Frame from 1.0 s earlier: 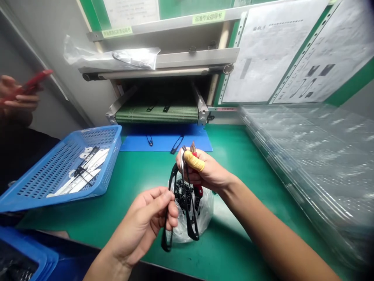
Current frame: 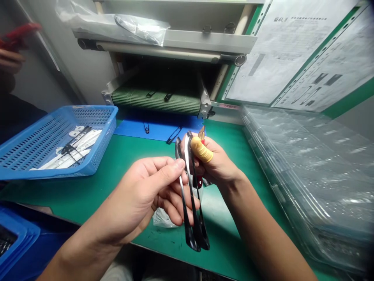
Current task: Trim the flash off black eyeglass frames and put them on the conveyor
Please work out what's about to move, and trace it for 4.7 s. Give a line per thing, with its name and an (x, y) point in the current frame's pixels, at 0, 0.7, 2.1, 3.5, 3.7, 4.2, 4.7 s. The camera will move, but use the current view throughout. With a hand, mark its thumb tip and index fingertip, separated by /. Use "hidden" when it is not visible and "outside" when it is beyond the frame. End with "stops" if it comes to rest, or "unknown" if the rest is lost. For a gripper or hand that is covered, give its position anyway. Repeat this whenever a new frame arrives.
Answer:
red utility knife: (200, 162) (205, 154) (207, 154) (206, 157) stops
black eyeglass frame: (185, 195) (192, 194) (194, 186) (191, 183) stops
black eyeglass frame: (197, 193) (205, 192) (207, 183) (204, 182) stops
left hand: (190, 162)/(189, 187) (192, 161)/(194, 186) (194, 156)/(197, 181) (191, 153)/(191, 176) stops
right hand: (196, 138)/(195, 160) (202, 136)/(199, 157) (198, 131)/(196, 150) (190, 133)/(198, 150) (191, 132)/(198, 149) (192, 133)/(197, 149) (192, 133)/(201, 152)

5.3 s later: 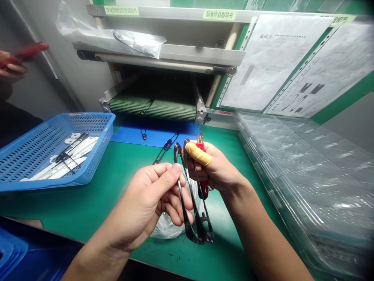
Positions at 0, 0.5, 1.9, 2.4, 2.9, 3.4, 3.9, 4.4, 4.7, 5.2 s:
red utility knife: (202, 168) (202, 168) (202, 167) (202, 167) (207, 159) (204, 162) (190, 168) (189, 168) (194, 164) (216, 155)
black eyeglass frame: (187, 194) (187, 194) (186, 195) (186, 195) (131, 194) (128, 201) (123, 200) stops
black eyeglass frame: (199, 192) (198, 192) (199, 192) (198, 192) (203, 188) (198, 179) (173, 170) (161, 161) (73, 160) (28, 145)
left hand: (185, 167)/(184, 188) (186, 164)/(185, 187) (186, 164)/(185, 188) (185, 165)/(184, 188) (134, 180)/(129, 197) (129, 191)/(123, 206) (167, 194)/(164, 186) (146, 176)/(160, 176) (75, 150)/(95, 155) (27, 148)/(41, 153)
right hand: (185, 144)/(195, 161) (186, 145)/(195, 161) (187, 145)/(194, 161) (186, 144)/(194, 161) (200, 141)/(198, 157) (192, 138)/(194, 155) (182, 139)/(185, 150) (175, 140)/(180, 152) (178, 135)/(177, 136) (207, 125)/(201, 126)

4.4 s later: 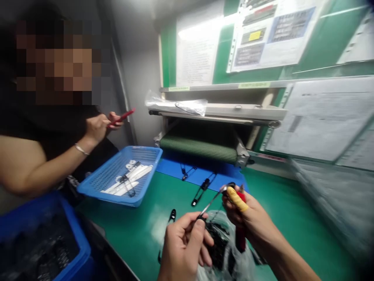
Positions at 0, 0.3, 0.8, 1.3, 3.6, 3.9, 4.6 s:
red utility knife: (241, 220) (245, 216) (271, 213) (274, 210) hidden (269, 220) (255, 219)
black eyeglass frame: (212, 205) (149, 188) (125, 171) (120, 168) (212, 197) (219, 225) (212, 225)
left hand: (204, 216)/(209, 220) (155, 182)/(160, 186) (126, 174)/(128, 177) (121, 169)/(121, 169) (219, 195)/(214, 192) (238, 227)/(237, 222) (240, 220)/(232, 221)
right hand: (225, 188)/(227, 199) (229, 184)/(223, 181) (257, 179)/(248, 176) (258, 178)/(253, 174) unknown

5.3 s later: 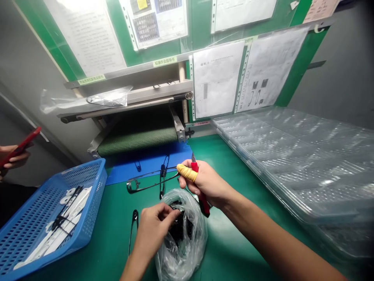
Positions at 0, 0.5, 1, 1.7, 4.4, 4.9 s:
red utility knife: (199, 187) (176, 214) (184, 218) (182, 203) (243, 166) (265, 148)
black eyeglass frame: (154, 180) (137, 199) (108, 230) (138, 239) (187, 169) (197, 169)
left hand: (176, 209)/(172, 215) (99, 211)/(80, 206) (120, 184)/(109, 188) (166, 215)/(165, 215) unknown
right hand: (174, 165)/(181, 173) (156, 192)/(163, 212) (158, 189)/(160, 184) (168, 216)/(172, 218) (215, 145)/(222, 164) (237, 146)/(240, 163)

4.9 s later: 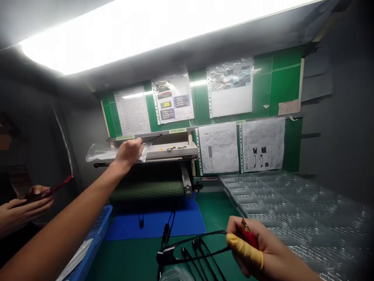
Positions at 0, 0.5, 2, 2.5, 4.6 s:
red utility knife: (250, 238) hidden hidden outside hidden
black eyeglass frame: (194, 247) hidden outside outside hidden
black eyeglass frame: (149, 141) (162, 149) hidden hidden hidden
left hand: (145, 143)/(143, 147) (162, 147)/(158, 148) outside outside unknown

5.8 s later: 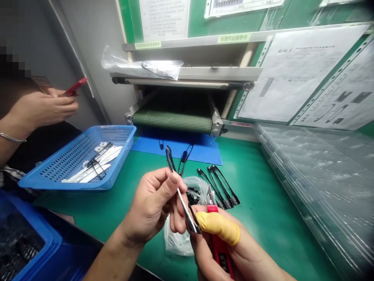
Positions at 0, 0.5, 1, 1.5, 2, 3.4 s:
red utility knife: (218, 238) (216, 235) (206, 228) (198, 222) (208, 212) (252, 212)
black eyeglass frame: (182, 191) (183, 191) (189, 187) (176, 188) (143, 189) (141, 190)
left hand: (178, 173)/(184, 192) (179, 173)/(183, 192) (187, 169)/(189, 189) (177, 170)/(179, 189) (152, 178)/(151, 194) (149, 192)/(141, 200)

